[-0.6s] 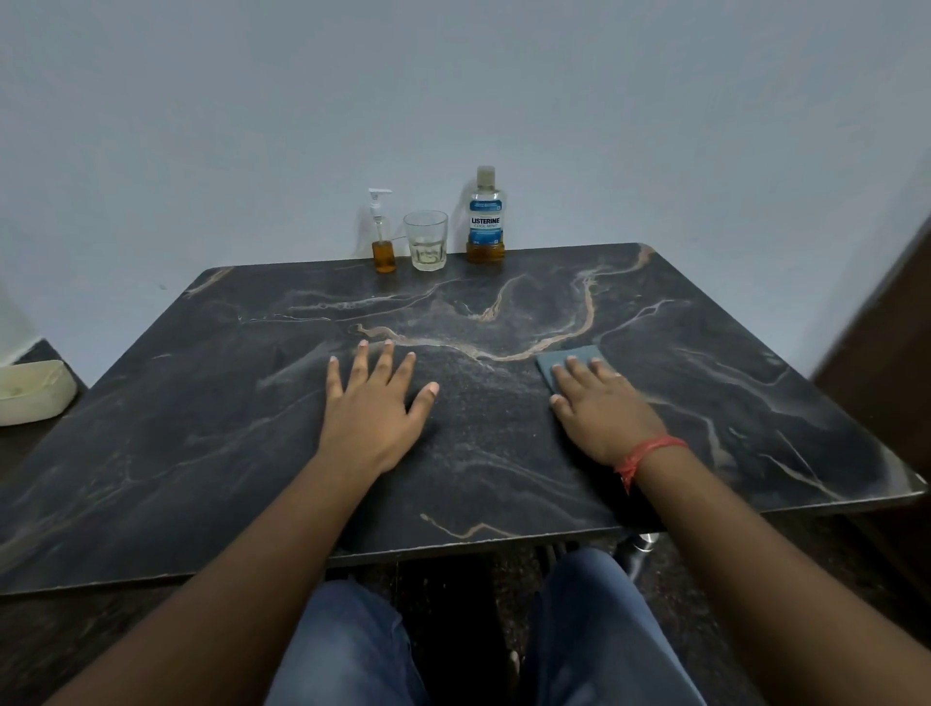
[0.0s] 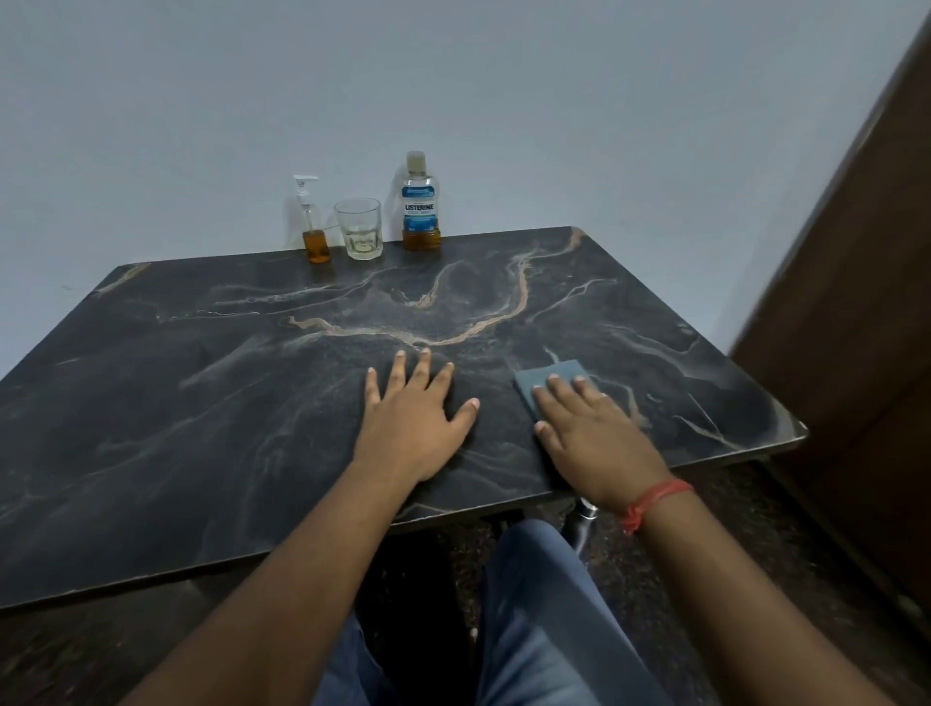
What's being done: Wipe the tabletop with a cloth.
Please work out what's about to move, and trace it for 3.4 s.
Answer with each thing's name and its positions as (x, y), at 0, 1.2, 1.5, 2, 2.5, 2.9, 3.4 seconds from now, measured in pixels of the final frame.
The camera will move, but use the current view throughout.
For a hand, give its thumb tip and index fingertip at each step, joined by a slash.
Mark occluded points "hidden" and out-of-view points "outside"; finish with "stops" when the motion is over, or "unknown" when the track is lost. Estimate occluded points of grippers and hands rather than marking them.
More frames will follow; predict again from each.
folded blue cloth: (557, 393) (712, 380) (707, 377) (505, 390) (337, 383) (327, 378) (270, 299)
left hand: (474, 395)/(450, 356) (470, 398)/(447, 360) (470, 397)/(446, 359) (457, 392)/(433, 352) (278, 381)/(255, 355) (270, 368)/(251, 342) (222, 327)/(205, 303)
right hand: (542, 418)/(539, 379) (688, 393)/(692, 365) (683, 389)/(689, 361) (480, 421)/(486, 378) (326, 404)/(312, 364) (331, 428)/(306, 391) (233, 322)/(245, 299)

